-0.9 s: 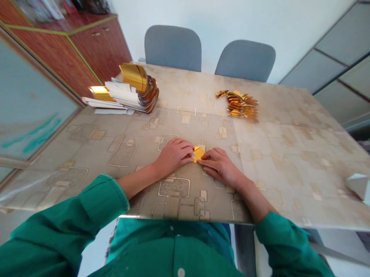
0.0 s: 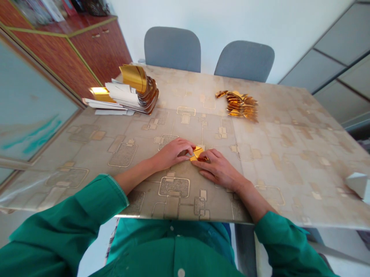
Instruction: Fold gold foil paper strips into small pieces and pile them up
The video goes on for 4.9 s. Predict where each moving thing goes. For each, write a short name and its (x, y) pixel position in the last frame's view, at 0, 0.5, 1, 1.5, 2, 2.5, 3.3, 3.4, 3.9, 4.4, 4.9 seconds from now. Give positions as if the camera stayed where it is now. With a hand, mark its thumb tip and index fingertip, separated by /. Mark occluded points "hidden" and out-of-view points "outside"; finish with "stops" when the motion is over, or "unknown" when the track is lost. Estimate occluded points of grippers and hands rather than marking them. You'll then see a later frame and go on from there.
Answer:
small folded gold foil paper: (197, 153) (196, 155) (195, 155) (194, 153) (196, 152) (196, 151) (195, 154) (195, 155) (190, 156) (193, 156) (194, 155)
left hand: (191, 157)/(192, 157) (190, 160)/(196, 158) (179, 167)/(190, 162) (188, 165)/(193, 164) (191, 162)/(193, 161) (192, 162)/(196, 161) (191, 157)/(188, 160) (191, 159)/(188, 162) (174, 165)/(179, 163) (183, 161)/(186, 161) (186, 158)/(187, 158)
right hand: (200, 172)/(191, 164) (202, 171)/(193, 166) (203, 170)/(194, 166) (200, 167)/(191, 162) (203, 161)/(197, 162) (205, 161)/(199, 162) (200, 163)/(197, 159) (198, 164)/(195, 161) (194, 169)/(191, 165) (196, 167)/(191, 164) (197, 165)/(193, 160)

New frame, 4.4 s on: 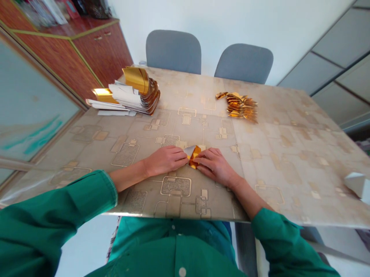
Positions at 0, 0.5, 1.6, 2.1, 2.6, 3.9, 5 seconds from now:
left hand: (184, 161)/(187, 161) (187, 158)/(188, 158) (185, 173)/(191, 165) (183, 168)/(190, 165) (184, 170)/(191, 167) (183, 171)/(193, 168) (182, 168)/(193, 162)
right hand: (197, 167)/(192, 163) (198, 164)/(194, 159) (196, 160)/(202, 164) (198, 160)/(202, 164) (197, 165)/(196, 166) (197, 160)/(196, 162) (195, 160)/(198, 162)

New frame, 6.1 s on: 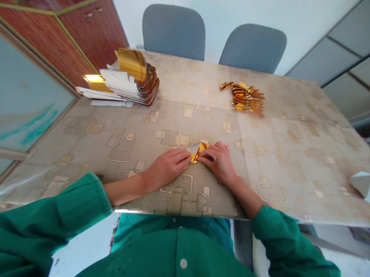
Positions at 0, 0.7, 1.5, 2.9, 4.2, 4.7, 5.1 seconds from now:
left hand: (189, 165)/(193, 160) (190, 176)/(196, 164) (190, 176)/(195, 163) (185, 166)/(192, 161) (188, 164)/(194, 162) (183, 164)/(192, 161) (184, 163)/(191, 160)
right hand: (197, 157)/(200, 159) (201, 154)/(208, 155) (200, 158)/(199, 159) (211, 163)/(208, 164) (197, 165)/(197, 164) (200, 171)/(194, 165) (200, 171)/(193, 165)

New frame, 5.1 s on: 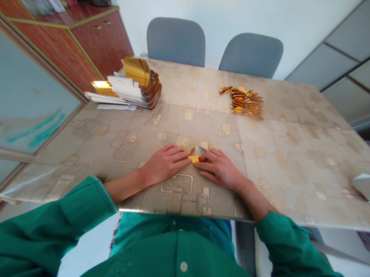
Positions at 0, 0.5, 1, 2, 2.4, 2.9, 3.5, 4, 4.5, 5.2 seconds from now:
small folded gold foil paper: (197, 155) (197, 156) (198, 156) (199, 155) (199, 154) (198, 151) (197, 150) (198, 148) stops
left hand: (184, 164)/(191, 161) (184, 162)/(191, 160) (185, 162)/(192, 160) (190, 157)/(194, 156) (191, 155)/(192, 154) (194, 156)/(193, 154) (192, 150)/(192, 150) (190, 148)/(190, 147) (193, 150)/(198, 147) (190, 155)/(200, 154)
right hand: (199, 172)/(193, 166) (207, 162)/(201, 163) (204, 159)/(205, 162) (208, 158)/(203, 156) (206, 160)/(200, 153) (203, 159)/(199, 155) (204, 153)/(203, 154) (204, 151)/(204, 149) (204, 151)/(203, 152) (202, 155)/(201, 157)

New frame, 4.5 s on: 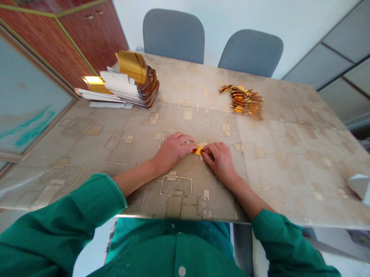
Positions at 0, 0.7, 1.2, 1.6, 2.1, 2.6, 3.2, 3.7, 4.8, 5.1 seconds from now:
left hand: (193, 151)/(197, 148) (190, 156)/(199, 155) (183, 155)/(193, 155) (192, 163)/(198, 158) (193, 177)/(198, 161) (188, 177)/(194, 163) (198, 172)/(203, 159) (188, 172)/(194, 161) (187, 170)/(194, 160) (189, 168)/(195, 161)
right hand: (204, 152)/(203, 153) (202, 157)/(201, 158) (205, 159)/(203, 161) (208, 154)/(205, 157) (204, 155)/(205, 155) (211, 154)/(209, 154) (206, 154)/(207, 155) (209, 155)/(207, 155) (208, 148)/(209, 153) (196, 151)/(207, 152)

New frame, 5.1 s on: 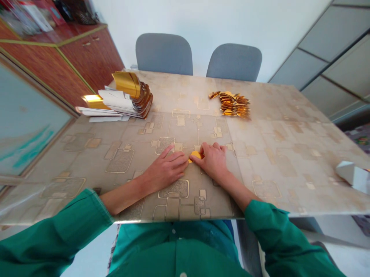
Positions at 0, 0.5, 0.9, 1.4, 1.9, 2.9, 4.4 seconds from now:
small folded gold foil paper: (195, 156) (196, 157) (198, 158) (200, 159) (201, 160) (193, 150) (189, 147)
left hand: (185, 171)/(190, 163) (192, 167)/(190, 162) (193, 165)/(192, 163) (193, 164)/(192, 163) (193, 163)/(197, 160) (190, 150)/(191, 152) (192, 151)/(194, 143)
right hand: (191, 154)/(202, 155) (199, 150)/(202, 152) (200, 151)/(202, 150) (203, 154)/(204, 157) (212, 165)/(208, 162) (198, 150)/(192, 151) (192, 154)/(190, 145)

